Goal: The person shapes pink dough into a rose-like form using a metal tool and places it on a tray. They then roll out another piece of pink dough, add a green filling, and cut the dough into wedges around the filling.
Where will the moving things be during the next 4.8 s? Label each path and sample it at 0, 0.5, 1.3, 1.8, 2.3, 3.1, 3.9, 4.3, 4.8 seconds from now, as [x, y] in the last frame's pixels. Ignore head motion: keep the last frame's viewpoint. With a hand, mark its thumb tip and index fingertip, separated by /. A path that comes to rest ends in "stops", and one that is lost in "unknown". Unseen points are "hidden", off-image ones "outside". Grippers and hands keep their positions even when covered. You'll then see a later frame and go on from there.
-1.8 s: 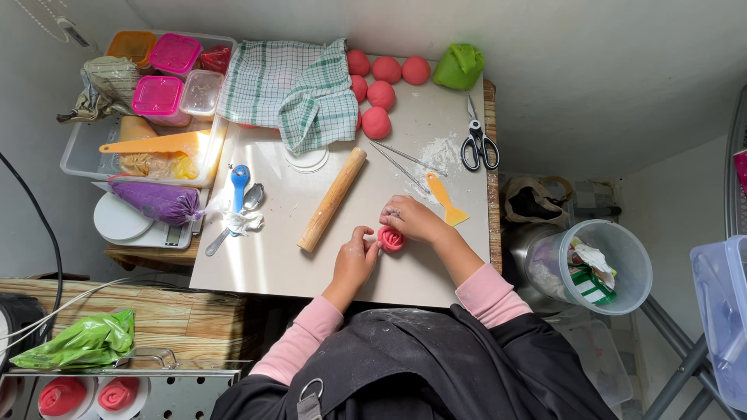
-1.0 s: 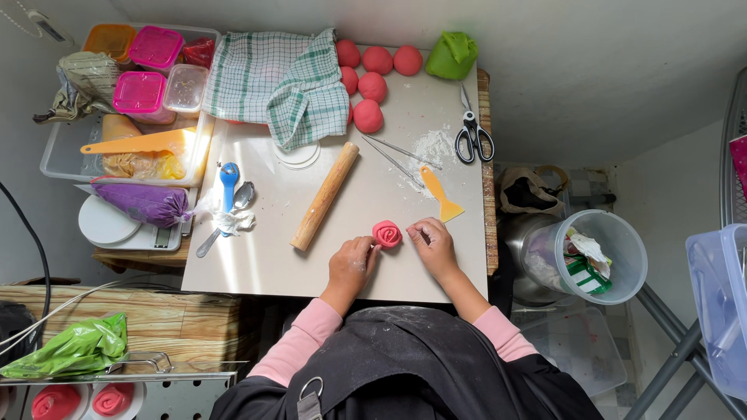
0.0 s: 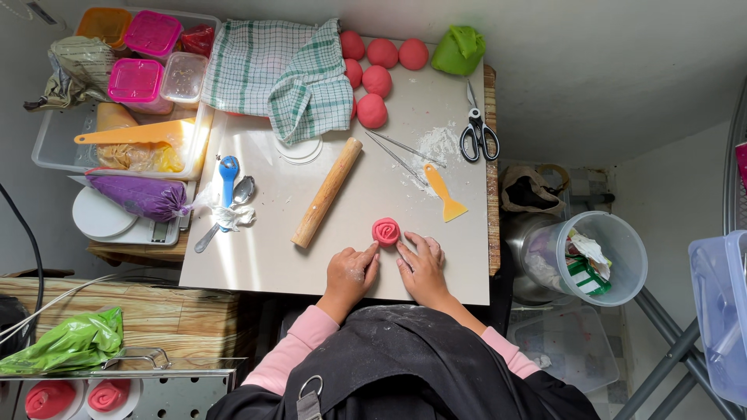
thin metal rod: [397, 159] [397, 159] [383, 152] [410, 155] [444, 264] [431, 275] [425, 284] [425, 288] [420, 290]
left hand: [377, 257]/[377, 246] [373, 254]/[371, 250] [369, 237]/[354, 213] [363, 233]/[353, 212] [364, 239]/[350, 215] [383, 269]/[367, 239] stops
right hand: [399, 261]/[395, 246] [404, 256]/[401, 251] [396, 151]/[398, 151] [403, 156]/[407, 156] [431, 253]/[439, 259] [414, 260]/[420, 269] [409, 269]/[416, 280] [408, 271]/[415, 283] [402, 272]/[408, 283]

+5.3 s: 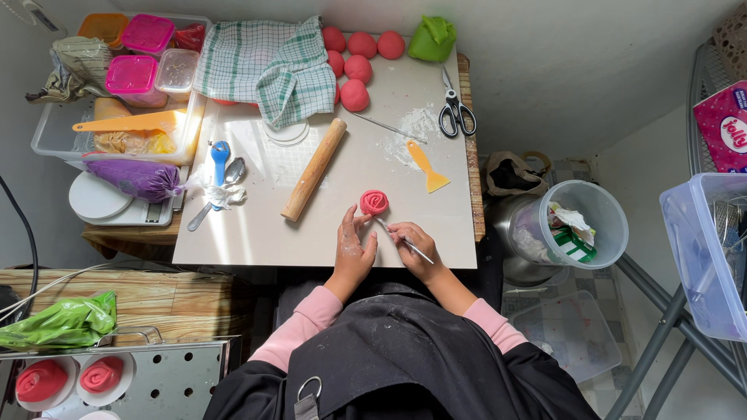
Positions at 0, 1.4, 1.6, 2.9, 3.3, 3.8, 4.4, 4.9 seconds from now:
thin metal rod: [406, 240] [391, 242] [396, 243] [420, 224] [424, 221] [426, 217] [430, 211] [391, 166]
left hand: [373, 236]/[355, 207] [360, 230]/[336, 207] [359, 230]/[336, 207] [362, 230]/[341, 205] [364, 230]/[343, 205] [363, 229]/[341, 204] [360, 229]/[338, 204] [353, 233]/[346, 211]
right hand: [389, 233]/[397, 244] [377, 237]/[384, 245] [380, 237]/[389, 245] [405, 215]/[408, 221] [409, 214]/[412, 218] [411, 209]/[414, 214] [418, 198]/[419, 201] [388, 174]/[389, 176]

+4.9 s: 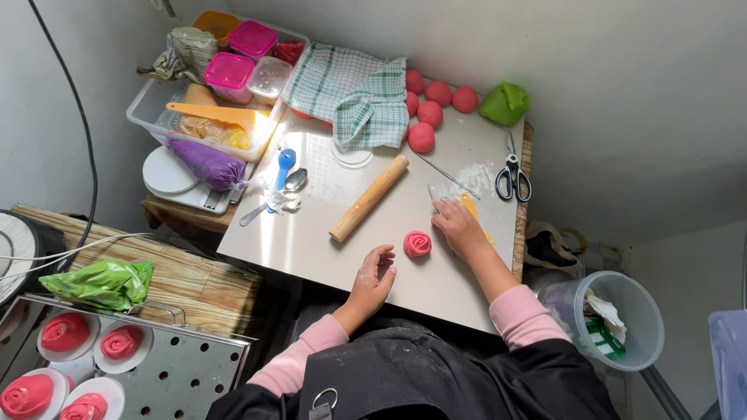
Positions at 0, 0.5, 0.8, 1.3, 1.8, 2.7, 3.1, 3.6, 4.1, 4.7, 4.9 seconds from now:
pink dough rose: [418, 244] [418, 244] [418, 244] [418, 244] [418, 244] [409, 248] [390, 265] [390, 265] [390, 265] [376, 267] [363, 279]
round white paper liner: [351, 153] [357, 153] [357, 151] [361, 150] [384, 266] [386, 267] [386, 267] [386, 267] [386, 267] [370, 268] [360, 281]
left hand: [392, 270]/[391, 247] [359, 164]/[358, 154] [358, 162]/[354, 157] [355, 141]/[353, 144] [369, 283]/[371, 281] [361, 292]/[369, 278] [362, 298]/[371, 284] [350, 288]/[353, 273] [371, 291]/[370, 268] [325, 284]/[314, 282] [328, 281]/[341, 281]
right hand: [436, 220]/[436, 222] [466, 257]/[462, 257] [467, 254]/[462, 255] [472, 254]/[467, 256] [409, 265]/[432, 226] [396, 260]/[434, 215] [380, 281]/[392, 241] [400, 285]/[423, 249] [395, 299]/[425, 255] [378, 288]/[398, 236] [371, 295]/[383, 241]

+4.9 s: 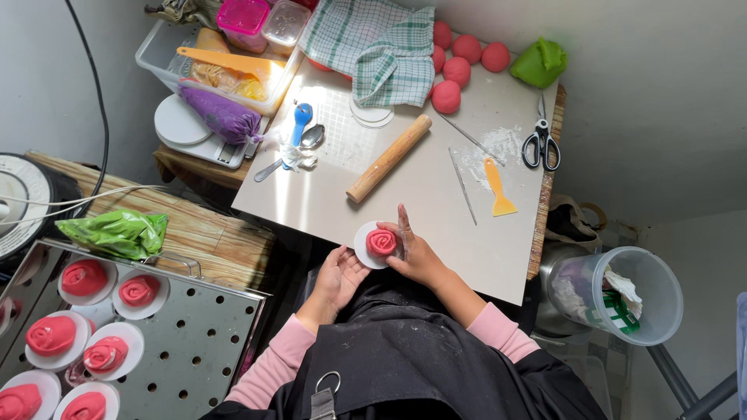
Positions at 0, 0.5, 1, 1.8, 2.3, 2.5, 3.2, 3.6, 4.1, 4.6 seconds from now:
pink dough rose: [381, 243] [338, 282] [222, 322] [195, 301] [184, 312] [188, 307] [185, 303] [181, 307] [182, 311] [178, 313]
round white paper liner: [376, 245] [336, 284] [224, 323] [196, 308] [187, 316] [190, 311] [189, 306] [185, 308] stops
left hand: [343, 243]/[356, 245] [322, 278]/[330, 273] [200, 332]/[207, 323] [171, 308]/[169, 302] [199, 326]/[148, 307] [201, 321]/[146, 300] [215, 305]/[144, 287] [207, 306]/[141, 291] [204, 308]/[141, 293] [202, 314]/[135, 298]
right hand: [387, 260]/[403, 205] [350, 297]/[339, 241] [255, 354]/[208, 302] [305, 312]/[283, 265] [315, 308]/[296, 260] [318, 308]/[300, 260] [318, 314]/[298, 265] [230, 339]/[235, 324] [220, 358]/[229, 321] [213, 360]/[226, 322]

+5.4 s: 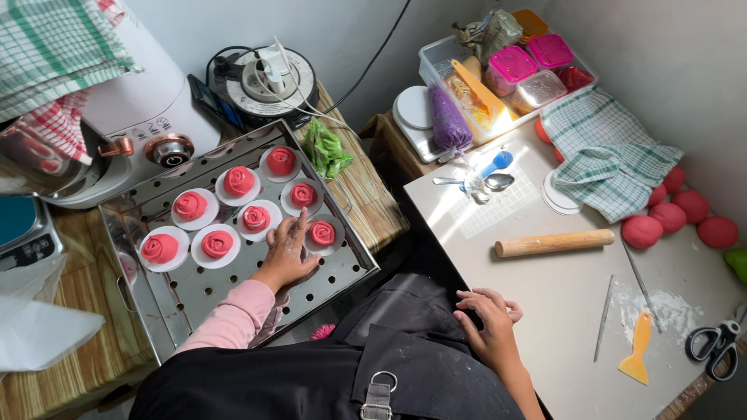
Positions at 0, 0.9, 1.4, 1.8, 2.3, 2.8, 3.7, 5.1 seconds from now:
pink dough piece: [717, 232] [717, 232] [717, 232] [712, 230] [702, 233] [741, 237] [716, 297] [578, 314]
wooden rolling pin: [554, 243] [554, 243] [554, 243] [546, 246] [551, 246] [552, 247] [559, 245] [571, 280]
left hand: [318, 257]/[306, 211] [531, 278]/[550, 229] [514, 273]/[514, 223] [508, 264]/[504, 216] [514, 259]/[506, 214] [512, 258]/[507, 214] [523, 258]/[522, 215] [526, 284]/[530, 265]
right hand: [457, 313]/[459, 313] [614, 347]/[612, 351] [679, 260]/[701, 257] [693, 233]/[738, 220] [689, 231]/[703, 222] [738, 227]/[746, 227] [714, 292]/[711, 280] [614, 347]/[663, 346]

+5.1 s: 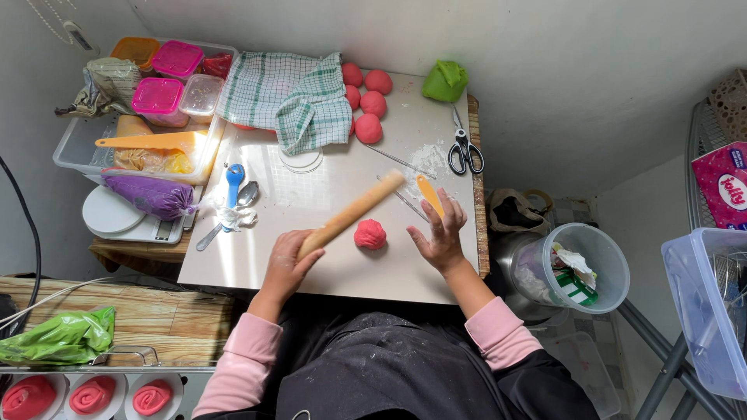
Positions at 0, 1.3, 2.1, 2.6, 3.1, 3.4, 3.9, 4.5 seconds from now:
wooden rolling pin: [348, 216] [371, 220] [373, 236] [371, 237] [361, 236] [382, 234] [391, 231] [373, 230]
left hand: [325, 252]/[316, 234] [352, 207]/[340, 185] [336, 240]/[330, 212] [316, 228]/[309, 206] stops
right hand: [407, 229]/[421, 203] [388, 214]/[400, 191] [385, 268]/[396, 256] [358, 244]/[357, 210] [333, 243]/[348, 211] [379, 231]/[387, 208] [376, 223]/[379, 199] [356, 238]/[376, 205]

